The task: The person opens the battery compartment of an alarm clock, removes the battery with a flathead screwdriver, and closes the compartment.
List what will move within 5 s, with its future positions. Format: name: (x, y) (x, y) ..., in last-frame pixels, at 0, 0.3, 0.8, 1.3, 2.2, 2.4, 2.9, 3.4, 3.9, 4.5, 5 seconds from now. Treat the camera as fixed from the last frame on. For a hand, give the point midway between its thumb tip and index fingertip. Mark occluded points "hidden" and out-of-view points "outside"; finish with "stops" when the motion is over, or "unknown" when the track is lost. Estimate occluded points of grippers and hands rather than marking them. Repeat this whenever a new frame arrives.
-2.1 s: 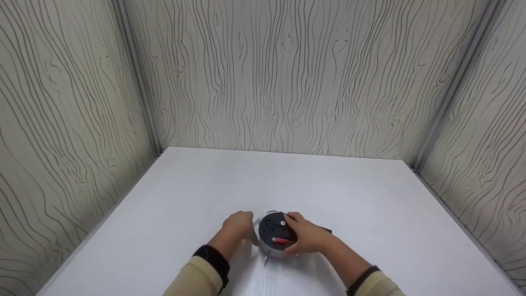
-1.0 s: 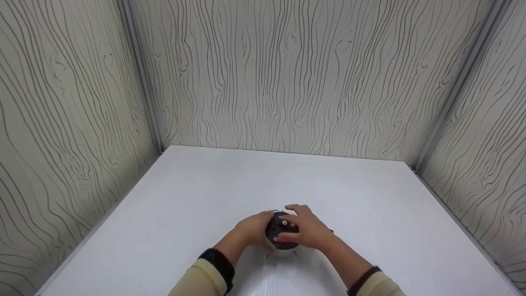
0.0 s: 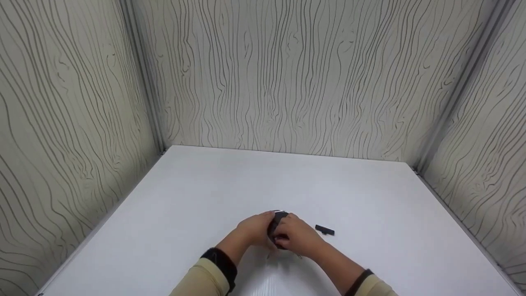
red battery: (279, 238) (280, 234) (297, 218) hidden hidden hidden (311, 258) stops
black battery cover: (325, 230) (325, 230) (325, 230) (325, 230) (325, 230) (325, 230) (325, 230) (325, 230) (322, 228) (313, 219) (293, 224)
right hand: (281, 245) (283, 240) (298, 226) (315, 233) (317, 245) (317, 245) (320, 237) (328, 236) (334, 238) (323, 229) (303, 233)

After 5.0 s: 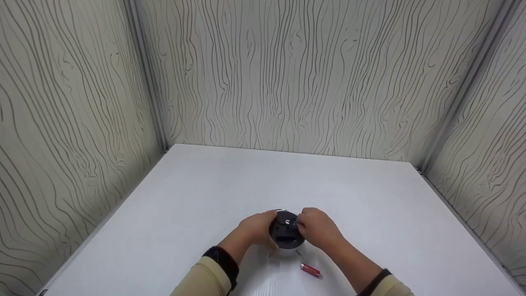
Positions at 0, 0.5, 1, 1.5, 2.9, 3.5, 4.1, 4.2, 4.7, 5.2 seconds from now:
black battery cover: (294, 224) (288, 235) (285, 239) stops
right hand: (305, 232) (296, 241) (293, 246) (293, 247) (296, 253) (293, 249) (291, 236) stops

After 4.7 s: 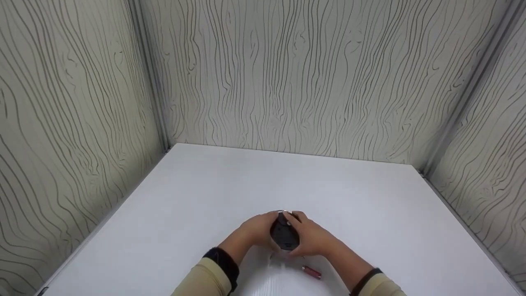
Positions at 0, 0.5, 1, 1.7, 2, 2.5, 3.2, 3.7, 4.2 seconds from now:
white twin-bell alarm clock: (285, 234) (285, 234) (288, 233) (296, 225) (297, 225) (297, 225) (296, 211) stops
left hand: (288, 240) (289, 240) (293, 238) (296, 241) (295, 236) (292, 235) (292, 220) (297, 226) (294, 216)
right hand: (290, 239) (289, 236) (293, 232) (305, 223) (305, 223) (304, 230) (318, 213) (316, 223) (317, 220)

